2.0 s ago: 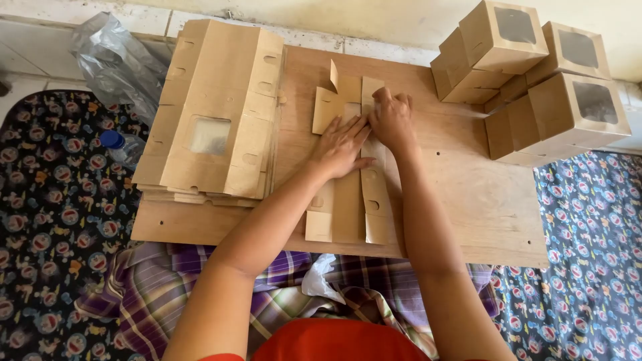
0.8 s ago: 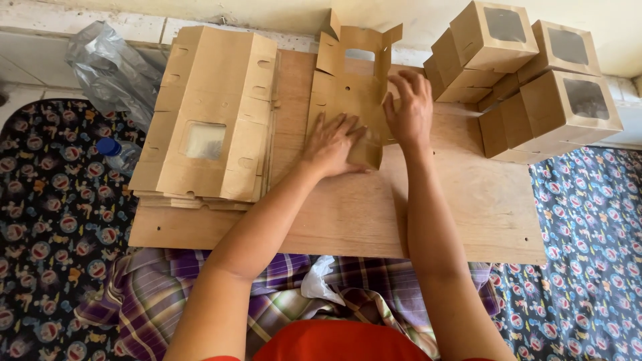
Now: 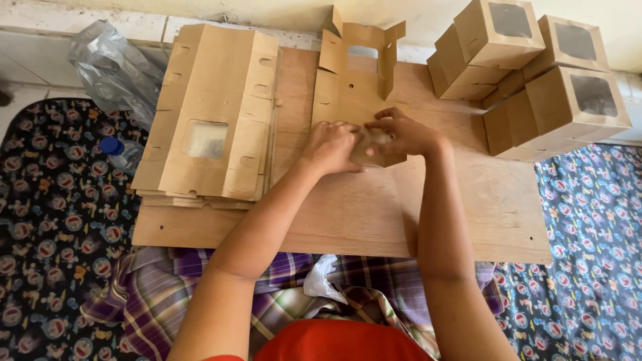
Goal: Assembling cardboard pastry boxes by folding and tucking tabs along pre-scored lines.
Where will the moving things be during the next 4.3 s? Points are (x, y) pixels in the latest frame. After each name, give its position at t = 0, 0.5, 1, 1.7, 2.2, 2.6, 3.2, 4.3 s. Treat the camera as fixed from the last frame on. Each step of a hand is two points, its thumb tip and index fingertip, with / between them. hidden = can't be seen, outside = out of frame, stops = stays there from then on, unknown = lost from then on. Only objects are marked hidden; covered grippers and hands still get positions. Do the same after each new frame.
brown cardboard box blank with window: (354, 95) (357, 93) (355, 91) (356, 89) (356, 90) (357, 89) (358, 92) (358, 122)
left hand: (360, 169)/(359, 140) (361, 149)/(351, 141) (340, 127)/(340, 121) (346, 129)/(342, 126) (343, 132)/(342, 128) (337, 133)/(339, 129) (331, 135)/(341, 118) (356, 143)/(375, 130)
right hand: (371, 156)/(369, 125) (385, 163)/(386, 141) (386, 130)/(396, 127) (354, 132)/(376, 128) (357, 139)/(378, 128) (378, 140)/(387, 131) (392, 142)/(395, 133) (399, 186)/(395, 176)

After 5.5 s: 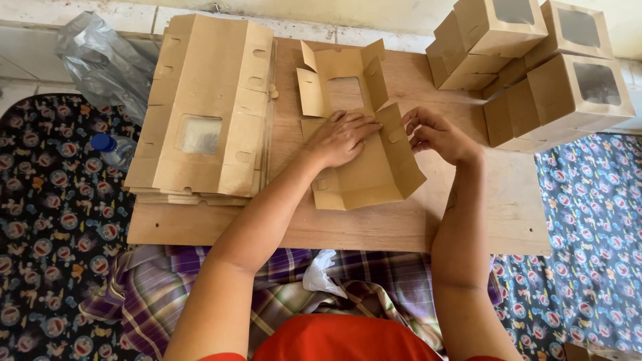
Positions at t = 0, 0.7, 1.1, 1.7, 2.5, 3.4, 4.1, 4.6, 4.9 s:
brown cardboard box blank with window: (353, 125) (355, 119) (354, 120) (351, 110) (357, 106) (355, 100) (357, 102) stops
left hand: (359, 141)/(378, 128) (363, 116)/(379, 125) (356, 106)/(372, 111) (293, 72)/(296, 68) (351, 127)/(349, 94) (352, 138)/(349, 105) (339, 141)/(349, 109) (335, 144)/(350, 113) (345, 143)/(353, 108)
right hand: (416, 131)/(402, 121) (394, 144)/(390, 131) (387, 158)/(379, 116) (379, 122)/(394, 138) (386, 128)/(411, 78) (350, 137)/(354, 107) (368, 143)/(359, 110) (384, 153)/(373, 118) (377, 149)/(371, 114)

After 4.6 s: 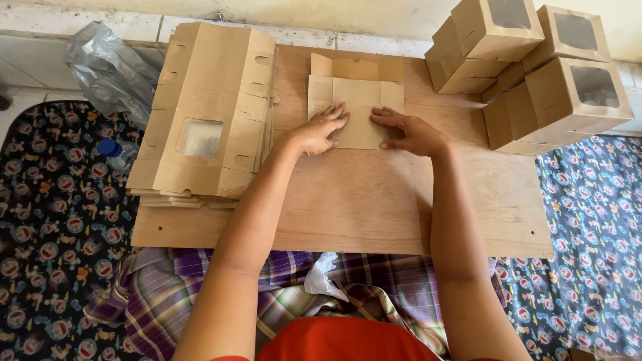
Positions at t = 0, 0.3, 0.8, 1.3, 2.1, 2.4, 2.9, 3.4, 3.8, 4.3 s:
brown cardboard box blank with window: (356, 105) (356, 105) (356, 103) (350, 120) (365, 142) (370, 142) (347, 89) (330, 86) (336, 99) (343, 97)
left hand: (334, 145)/(348, 114) (344, 144)/(351, 109) (351, 144)/(350, 112) (348, 128)/(345, 121) (359, 142)/(373, 104) (372, 121)/(366, 124) (326, 79)/(318, 83) (245, 86)/(245, 75) (281, 85)/(271, 71) (297, 83)/(283, 62)
right hand: (381, 152)/(370, 118) (375, 148)/(368, 114) (358, 147)/(361, 113) (351, 147)/(361, 128) (400, 101)/(403, 94) (428, 91)/(424, 79) (422, 113)/(422, 85) (397, 120)/(401, 118) (364, 170)/(361, 165) (352, 194)/(337, 169)

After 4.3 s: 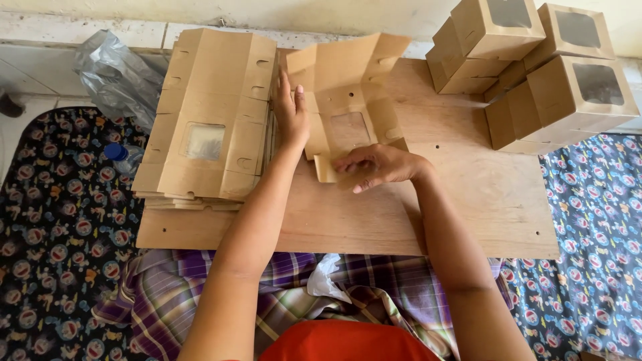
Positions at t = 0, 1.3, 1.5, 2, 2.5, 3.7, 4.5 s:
brown cardboard box blank with window: (344, 100) (358, 92) stops
left hand: (298, 87)/(285, 66) (358, 166)/(356, 141) (357, 166)/(351, 145) (348, 161)/(347, 145) (342, 131)/(338, 132) (345, 128)/(344, 127) (348, 133)/(343, 126)
right hand: (353, 196)/(338, 172) (366, 178)/(364, 138) (370, 173)/(368, 145) (388, 162)/(384, 147) (390, 126)/(394, 128) (384, 128)/(389, 125) (353, 138)/(384, 125)

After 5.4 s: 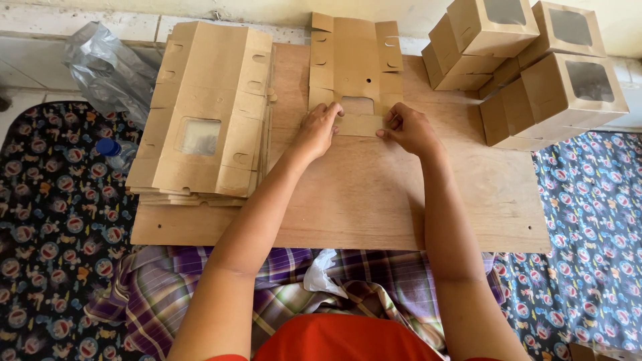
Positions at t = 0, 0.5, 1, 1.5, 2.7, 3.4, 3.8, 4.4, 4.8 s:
brown cardboard box blank with window: (356, 83) (355, 83) (354, 84) (355, 83) (352, 113) (373, 113) (377, 106) (369, 103) (361, 103)
left hand: (335, 128)/(340, 114) (345, 130)/(338, 110) (354, 131)/(339, 108) (358, 130)/(341, 104) (356, 135)/(366, 133) (336, 103)/(345, 92) (344, 108)/(349, 101) (337, 106)/(335, 90) (343, 118)/(338, 74)
right hand: (378, 135)/(388, 123) (375, 137)/(387, 122) (370, 136)/(382, 121) (367, 132)/(377, 109) (401, 169)/(394, 165) (421, 108)/(422, 91) (459, 80)/(436, 71) (401, 105)/(414, 77) (395, 110)/(407, 80)

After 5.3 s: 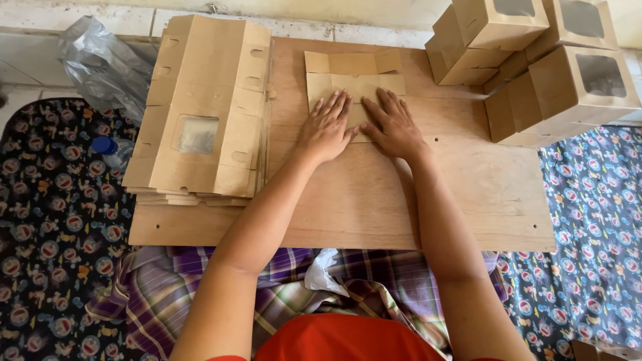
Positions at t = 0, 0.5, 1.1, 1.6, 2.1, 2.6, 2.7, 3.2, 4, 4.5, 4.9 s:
brown cardboard box blank with window: (356, 99) (358, 97) (357, 98) (358, 98) (358, 98) (361, 98) (362, 98) (363, 102) (367, 145) (361, 130) (363, 121)
left hand: (358, 129)/(350, 98) (349, 132)/(352, 102) (349, 136)/(350, 104) (347, 134)/(350, 103) (333, 123)/(351, 103) (331, 91)/(315, 59) (333, 90)/(312, 59) (323, 89)/(308, 56) (310, 86)/(309, 67) (297, 83)/(290, 68) (324, 88)/(333, 87)
right hand: (360, 127)/(364, 100) (347, 138)/(364, 95) (363, 139)/(365, 93) (379, 137)/(374, 92) (395, 135)/(384, 98) (413, 94)/(418, 74) (412, 92)/(424, 71) (414, 90)/(438, 65) (394, 170)/(374, 142) (379, 162)/(368, 134) (364, 143)/(358, 119)

